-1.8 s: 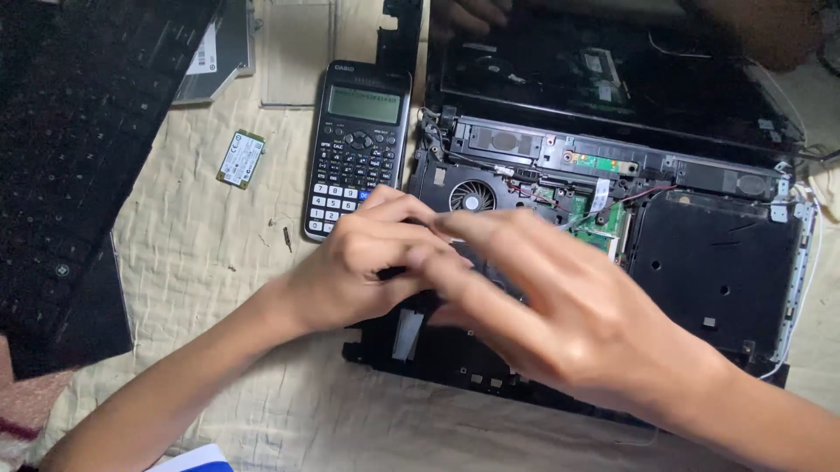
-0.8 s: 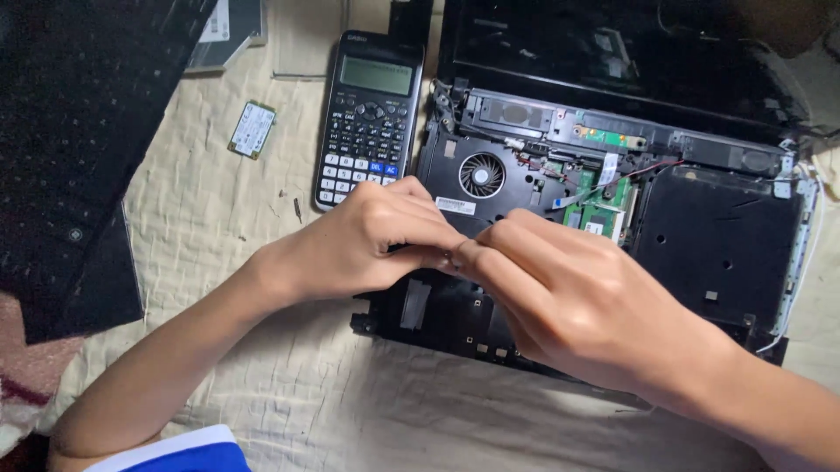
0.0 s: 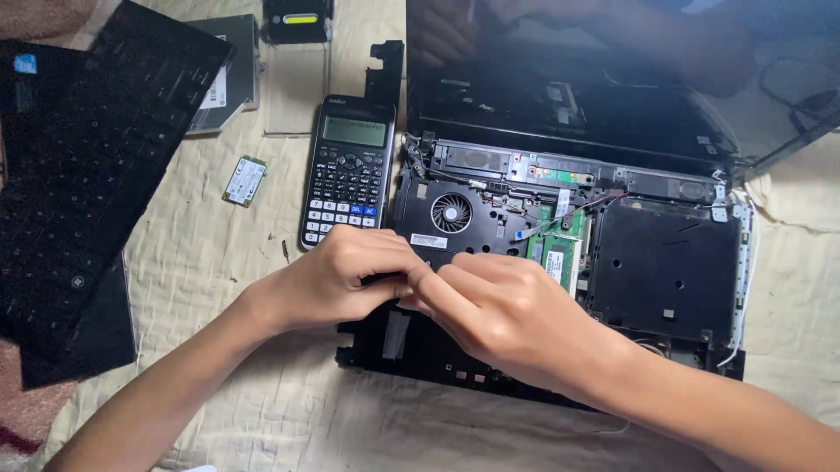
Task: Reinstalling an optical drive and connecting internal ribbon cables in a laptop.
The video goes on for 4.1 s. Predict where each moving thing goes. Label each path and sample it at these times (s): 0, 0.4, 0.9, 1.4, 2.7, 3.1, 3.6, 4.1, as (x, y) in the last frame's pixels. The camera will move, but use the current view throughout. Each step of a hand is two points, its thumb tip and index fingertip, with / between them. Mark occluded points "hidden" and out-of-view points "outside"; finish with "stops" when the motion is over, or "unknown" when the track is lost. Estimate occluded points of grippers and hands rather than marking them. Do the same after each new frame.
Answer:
left hand: (400, 291)/(422, 284) (401, 293)/(425, 284) (404, 295)/(428, 278) (401, 294)/(428, 283) (403, 298)/(425, 281) (406, 301)/(432, 292) (407, 304)/(436, 295) (414, 309)/(436, 296)
right hand: (421, 293)/(416, 275) (424, 289)/(420, 277) (426, 283)/(425, 278) (420, 290)/(430, 290) (413, 295)/(432, 296) (418, 290)/(430, 291) (417, 293)/(430, 291) (415, 298)/(441, 301)

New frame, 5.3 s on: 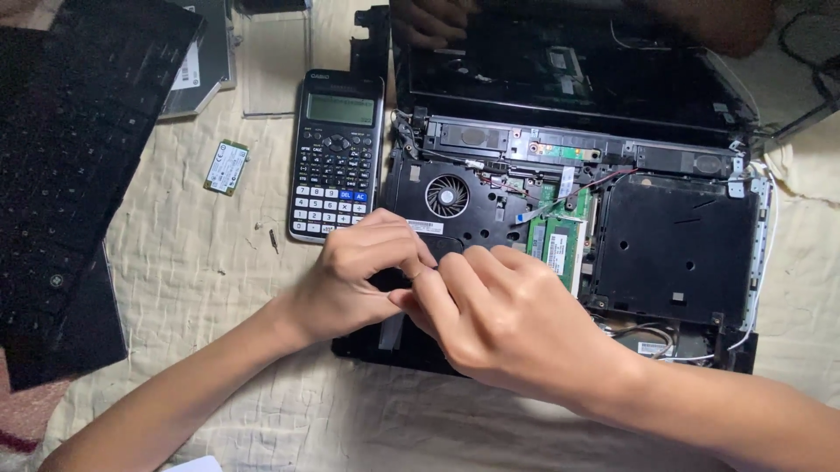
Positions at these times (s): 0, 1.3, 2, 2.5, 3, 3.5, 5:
left hand: (424, 299)/(408, 283) (410, 285)/(423, 276) (395, 281)/(417, 271) (412, 293)/(411, 277) (400, 292)/(430, 282) (398, 297)/(407, 284) (395, 284)/(411, 283)
right hand: (413, 281)/(421, 247) (404, 277)/(445, 281) (433, 297)/(412, 279) (438, 289)/(438, 292) (443, 302)/(423, 287) (414, 292)/(431, 293) (414, 308)/(398, 282)

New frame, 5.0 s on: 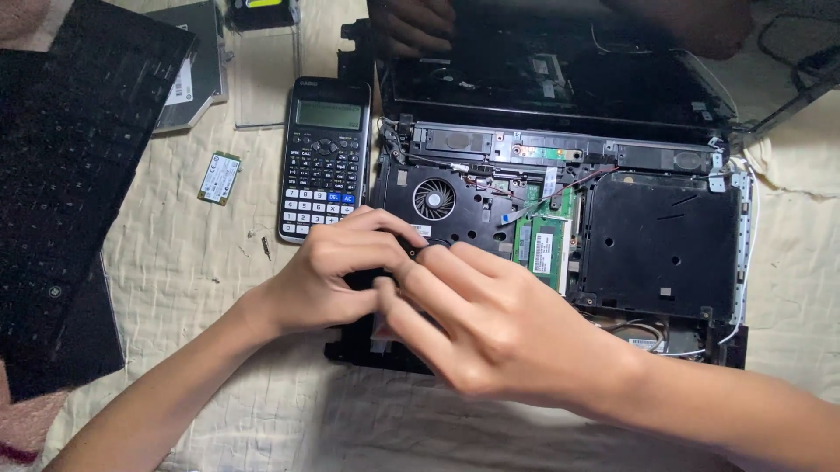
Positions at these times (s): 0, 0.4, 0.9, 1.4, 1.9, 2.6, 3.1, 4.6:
left hand: (388, 287)/(403, 285) (384, 305)/(414, 295) (402, 293)/(410, 281) (402, 298)/(411, 292) (397, 293)/(408, 288) (400, 291)/(417, 282) (395, 301)/(422, 277) (405, 304)/(440, 273)
right hand: (404, 308)/(387, 282) (408, 325)/(402, 323) (414, 318)/(410, 320) (391, 306)/(418, 305) (411, 323)/(374, 303) (410, 310)/(431, 294) (419, 295)/(425, 287) (432, 287)/(429, 288)

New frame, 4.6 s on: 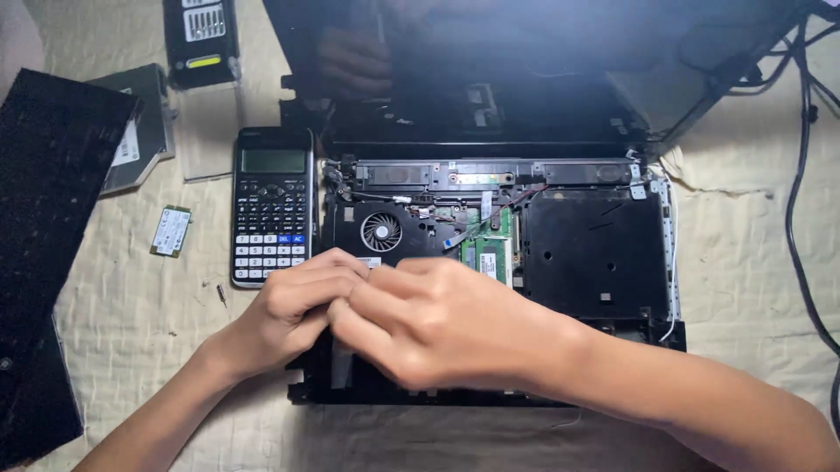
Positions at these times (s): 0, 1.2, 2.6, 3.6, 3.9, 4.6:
left hand: (354, 333)/(384, 300) (340, 328)/(369, 318) (352, 320)/(375, 303) (361, 297)/(369, 284) (362, 295)/(372, 280) (378, 310)/(369, 276)
right hand: (363, 316)/(358, 318) (371, 346)/(338, 319) (375, 332)/(372, 329) (393, 298)/(377, 293) (377, 295)/(371, 289) (349, 293)/(381, 292)

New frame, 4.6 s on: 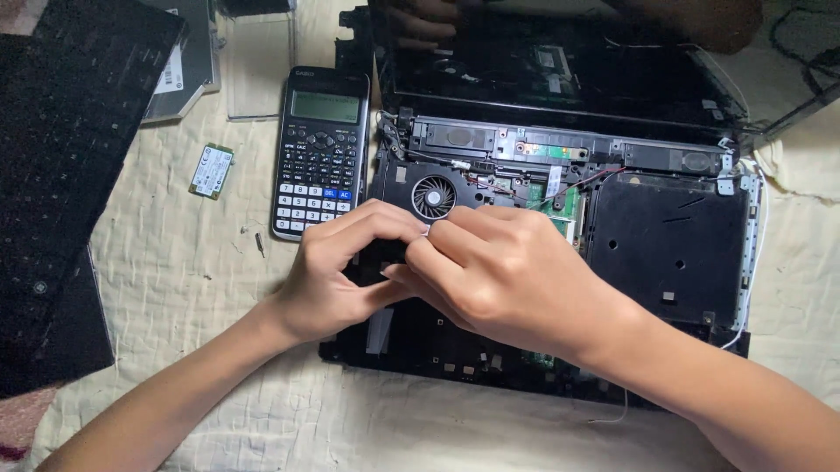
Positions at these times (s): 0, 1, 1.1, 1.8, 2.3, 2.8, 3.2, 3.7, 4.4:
left hand: (424, 281)/(422, 244) (401, 267)/(416, 258) (401, 266)/(418, 260) (431, 281)/(415, 252) (390, 275)/(410, 278) (412, 273)/(426, 261) (414, 276)/(433, 265) (299, 164)/(317, 156) (328, 189)/(331, 151)
right hand: (401, 260)/(437, 263) (419, 280)/(430, 266) (410, 274)/(420, 260) (410, 258)/(428, 262) (442, 289)/(423, 279) (417, 280)/(438, 263) (455, 291)/(429, 274) (425, 255)/(434, 247) (441, 288)/(421, 259)

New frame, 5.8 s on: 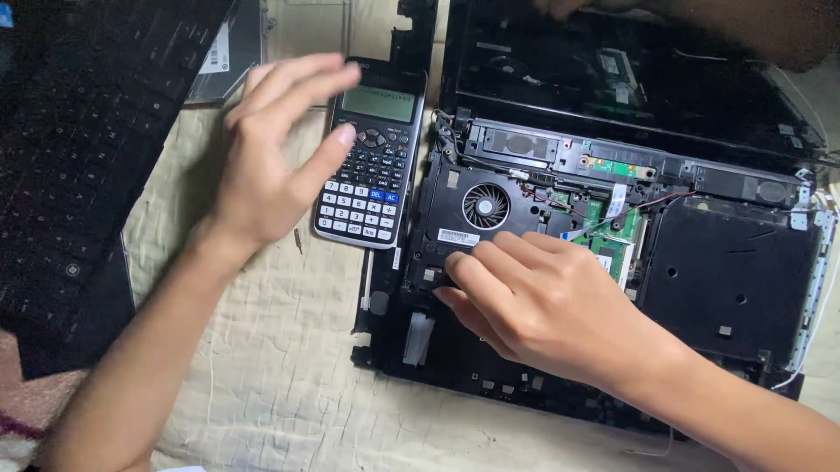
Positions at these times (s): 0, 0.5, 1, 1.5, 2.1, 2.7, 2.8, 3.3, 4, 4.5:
left hand: (346, 142)/(357, 74) (369, 226)/(329, 76) (351, 195)/(332, 73) (325, 195)/(326, 63) (327, 231)/(325, 69) (366, 205)/(327, 108) (373, 209)/(327, 108) (351, 172)/(338, 101) (334, 234)/(349, 95) (388, 222)/(320, 64)
right hand: (452, 279)/(469, 274) (461, 276)/(461, 265) (455, 281)/(458, 269) (453, 283)/(456, 271) (442, 288)/(454, 276) (445, 290)/(457, 278) (443, 291)/(456, 276) (448, 290)/(455, 274) (456, 284)/(453, 272) (471, 263)/(453, 236)

